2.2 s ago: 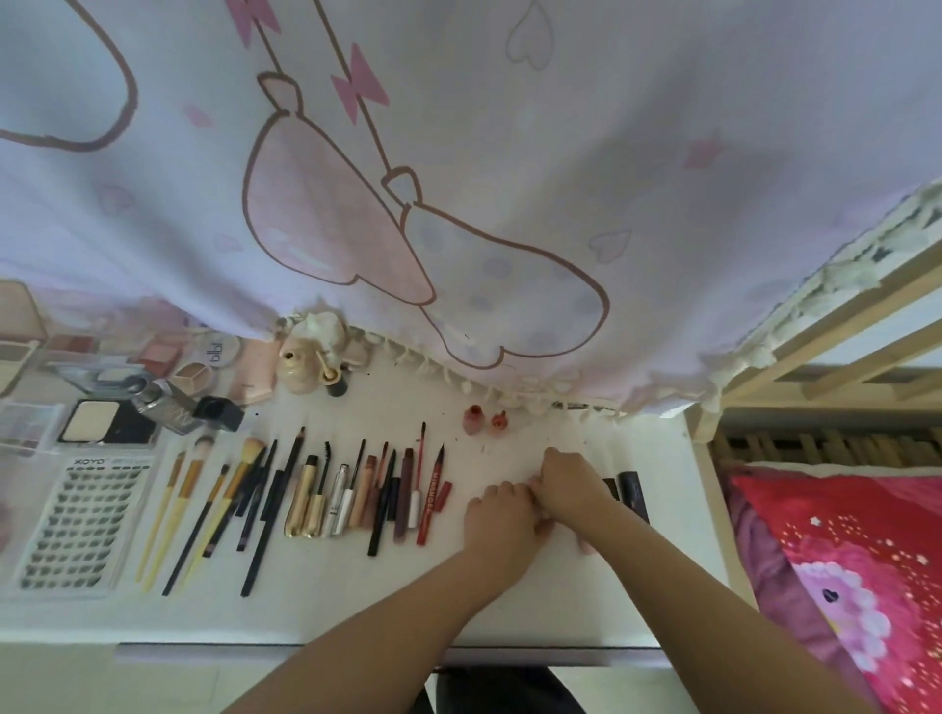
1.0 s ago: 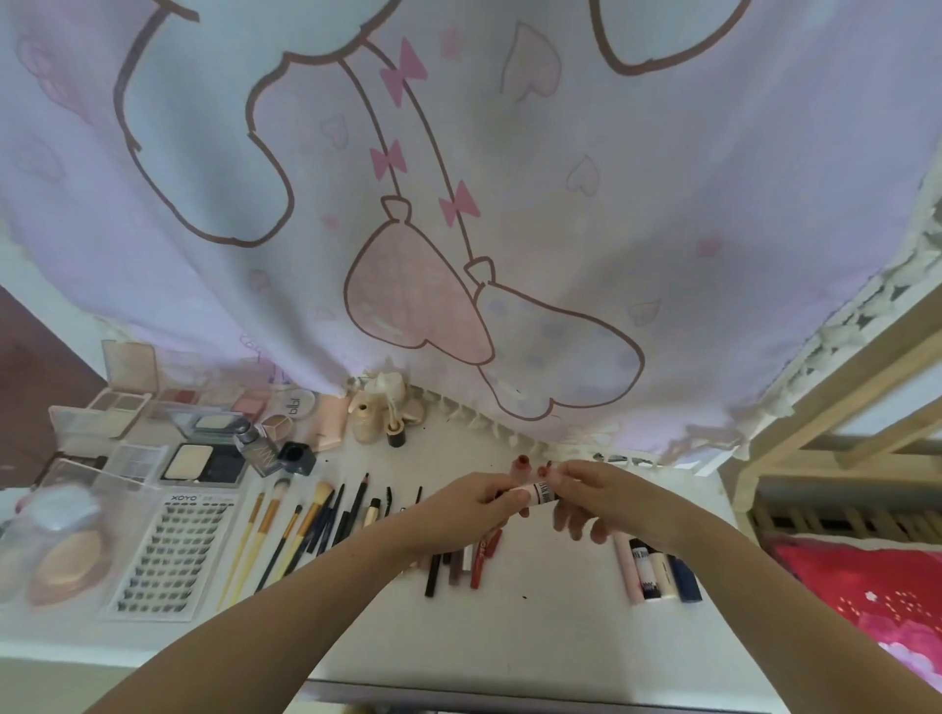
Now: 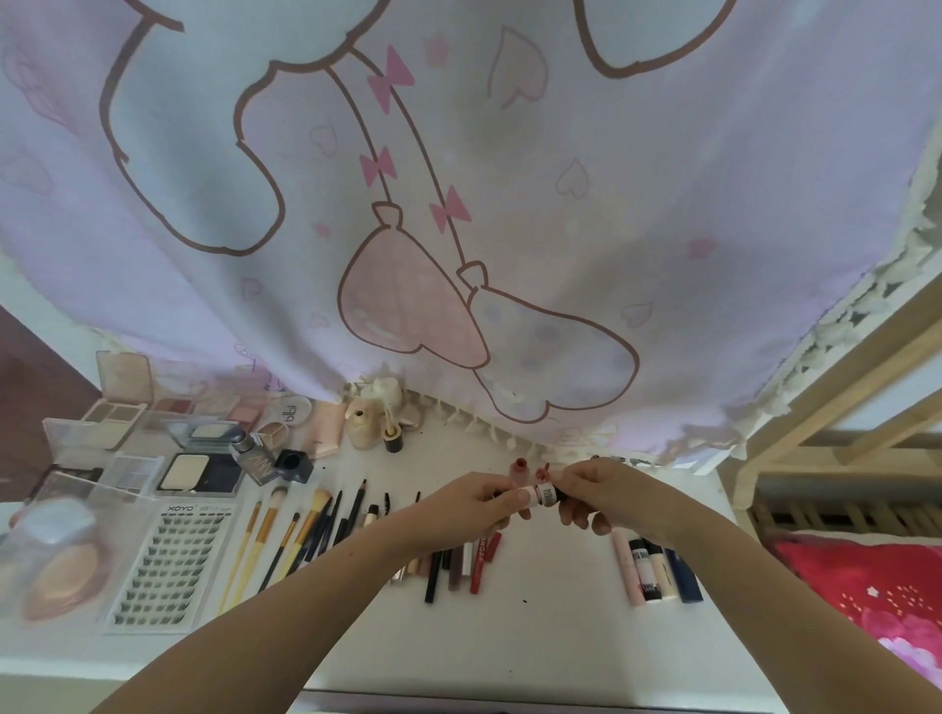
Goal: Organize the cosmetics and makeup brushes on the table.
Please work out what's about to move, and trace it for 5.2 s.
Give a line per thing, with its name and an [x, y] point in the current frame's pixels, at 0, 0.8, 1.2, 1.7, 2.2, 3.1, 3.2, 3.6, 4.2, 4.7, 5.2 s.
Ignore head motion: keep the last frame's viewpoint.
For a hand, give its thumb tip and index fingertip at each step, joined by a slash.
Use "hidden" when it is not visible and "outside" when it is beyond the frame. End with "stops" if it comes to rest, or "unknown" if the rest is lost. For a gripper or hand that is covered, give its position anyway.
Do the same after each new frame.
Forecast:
black lip gloss wand cap with white label: [551, 495] [564, 509] [544, 500] stops
slim pink lipstick: [627, 565] [627, 565] [627, 565] [632, 566] [614, 535] [564, 528] [561, 526] [545, 528] stops
pink lip gloss bottle: [636, 546] [636, 546] [636, 546] [636, 546] [636, 546] [636, 546] [636, 546] [636, 546] hidden hidden [592, 571]
black lip gloss wand cap with white label: [649, 586] [649, 586] [649, 586] [649, 586] [649, 586] [649, 586] [649, 586] [649, 586] hidden hidden [602, 560]
left hand: [532, 486]/[530, 517] [527, 500]/[523, 493] [523, 493]/[513, 482] [616, 553]/[597, 552] [598, 540]/[589, 549] [521, 534]/[527, 529] [533, 528]/[534, 518] [534, 527]/[528, 518] [509, 550]/[495, 527] [630, 569]/[605, 550] [591, 563]/[577, 557]
right hand: [544, 471]/[547, 504] [561, 515]/[562, 505] [540, 501]/[544, 496] [605, 517]/[619, 516] [599, 514]/[614, 546] [557, 523]/[556, 527] [553, 520]/[551, 523] [543, 533]/[541, 525] [603, 523]/[600, 516] [620, 532]/[630, 544] [585, 529]/[599, 555]

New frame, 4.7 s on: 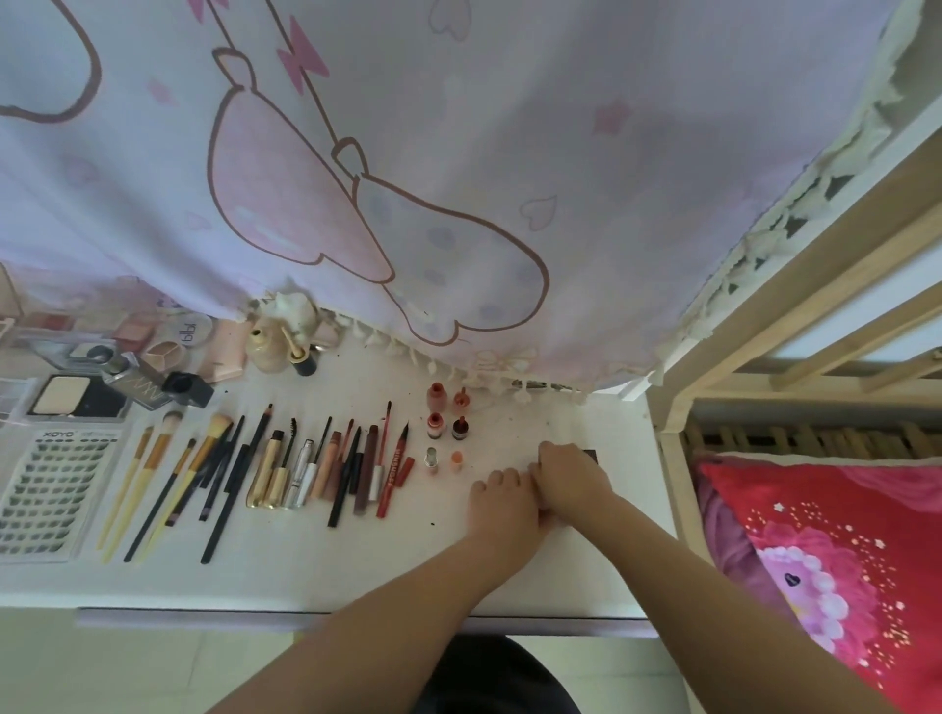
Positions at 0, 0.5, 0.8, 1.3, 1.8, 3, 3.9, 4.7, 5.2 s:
pink lip gloss bottle: hidden [483, 492] [457, 514] [444, 560] [490, 512] [516, 468] [520, 430] stops
black lip gloss wand cap with white label: hidden [503, 485] [479, 509] [470, 552] [513, 502] [595, 459] [538, 428] stops
beige lip gloss tube: [556, 502] [556, 502] [556, 502] [556, 502] [556, 502] [556, 502] hidden [486, 518] [520, 516]
plain black lip gloss wand cap: [561, 467] [561, 467] [561, 467] [561, 467] hidden hidden hidden [499, 506] [532, 484]
left hand: [543, 493]/[523, 475] [492, 490]/[484, 483] [466, 508]/[472, 510] [462, 553]/[449, 570] [506, 506]/[492, 526] [523, 459]/[520, 468] [517, 436]/[511, 426] [482, 510]/[477, 502] [508, 484]/[515, 519]
right hand: [536, 457]/[546, 470] [491, 456]/[502, 482] [472, 489]/[477, 505] [458, 530]/[463, 557] [507, 495]/[509, 511] [596, 465]/[590, 464] [538, 431]/[537, 422] [488, 479]/[504, 510] [532, 470]/[528, 479]

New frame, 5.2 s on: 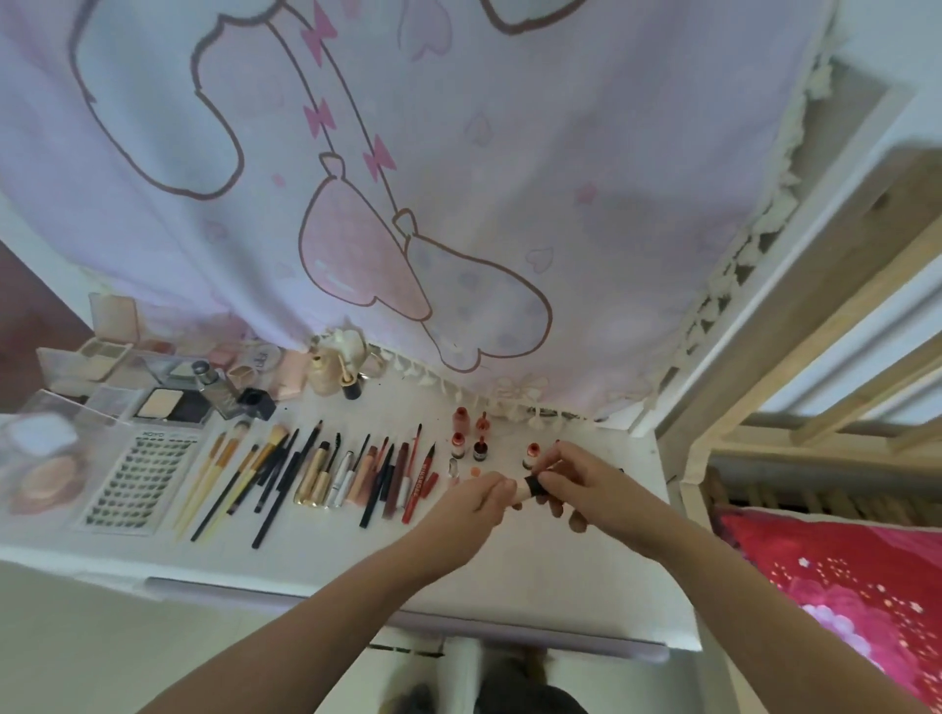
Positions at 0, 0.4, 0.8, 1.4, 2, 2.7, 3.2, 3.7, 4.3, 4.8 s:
beige lip gloss tube: [520, 492] [517, 475] [516, 465] [520, 467] [520, 468] [523, 470] [488, 499] [513, 499] [509, 491] [509, 491]
plain black lip gloss wand cap: [537, 484] [537, 469] [539, 459] [542, 462] [540, 464] [548, 464] [578, 474] [550, 486] [534, 483] [534, 483]
navy cosmetic stick: [604, 498] [604, 498] [604, 498] [604, 498] [604, 498] [604, 498] [604, 498] [604, 498] [587, 483] [623, 490]
left hand: [515, 479]/[519, 508] [514, 462]/[517, 493] [513, 458]/[513, 485] [516, 459]/[518, 486] [515, 461]/[518, 486] [519, 462]/[520, 487] [498, 491]/[499, 504] [524, 496]/[518, 493] [520, 538]/[509, 523] [613, 497]/[607, 480]
right hand: [535, 468]/[532, 476] [531, 447]/[533, 476] [531, 432]/[533, 480] [537, 444]/[529, 474] [535, 453]/[531, 467] [540, 441]/[536, 479] [583, 476]/[572, 468] [539, 495]/[542, 483] [593, 478]/[589, 454] [621, 493]/[611, 481]

